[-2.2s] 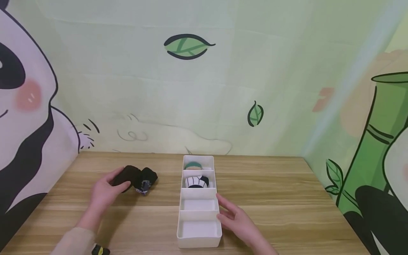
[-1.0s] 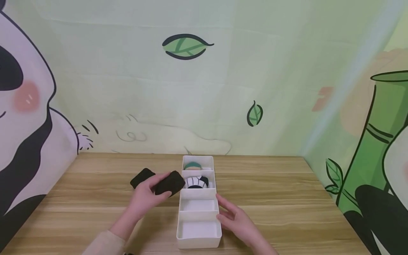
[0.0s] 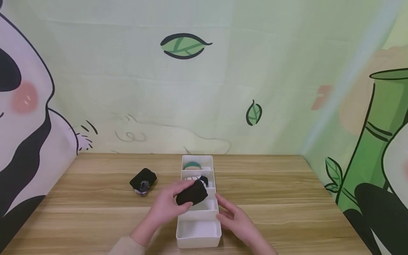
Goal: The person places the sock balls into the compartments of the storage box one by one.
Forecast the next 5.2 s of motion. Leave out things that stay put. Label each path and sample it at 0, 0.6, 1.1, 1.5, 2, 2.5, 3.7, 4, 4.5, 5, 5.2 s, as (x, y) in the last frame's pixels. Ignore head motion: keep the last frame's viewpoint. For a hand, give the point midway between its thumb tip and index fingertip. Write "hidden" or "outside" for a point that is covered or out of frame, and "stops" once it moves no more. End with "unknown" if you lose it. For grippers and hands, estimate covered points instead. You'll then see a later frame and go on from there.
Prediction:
plain black sock ball: (192, 193) (197, 197) (200, 199) (199, 201) (197, 203) stops
left hand: (192, 187) (198, 190) (200, 191) (201, 193) (199, 189) (192, 184) (166, 172) (160, 170) (152, 167) (147, 166) (147, 167)

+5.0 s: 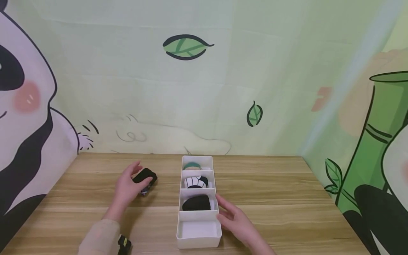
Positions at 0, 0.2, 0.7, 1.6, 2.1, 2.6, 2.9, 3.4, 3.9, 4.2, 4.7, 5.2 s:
black sock ball with gray pattern: (145, 179) (145, 179) (145, 179) (145, 180) (145, 180) (146, 180) (146, 180) (151, 181) (161, 179) (168, 180) (183, 188) (194, 200)
left hand: (148, 166) (147, 167) (148, 169) (147, 174) (148, 175) (148, 176) (149, 176) (154, 176) (162, 174) (168, 176) (181, 183) (191, 193)

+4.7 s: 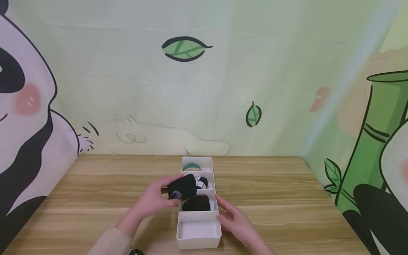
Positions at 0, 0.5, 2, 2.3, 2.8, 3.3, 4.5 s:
black sock ball with gray pattern: (182, 188) (193, 200) (200, 222) (201, 223) (201, 222) (201, 223) hidden
left hand: (181, 184) (190, 194) (198, 213) stops

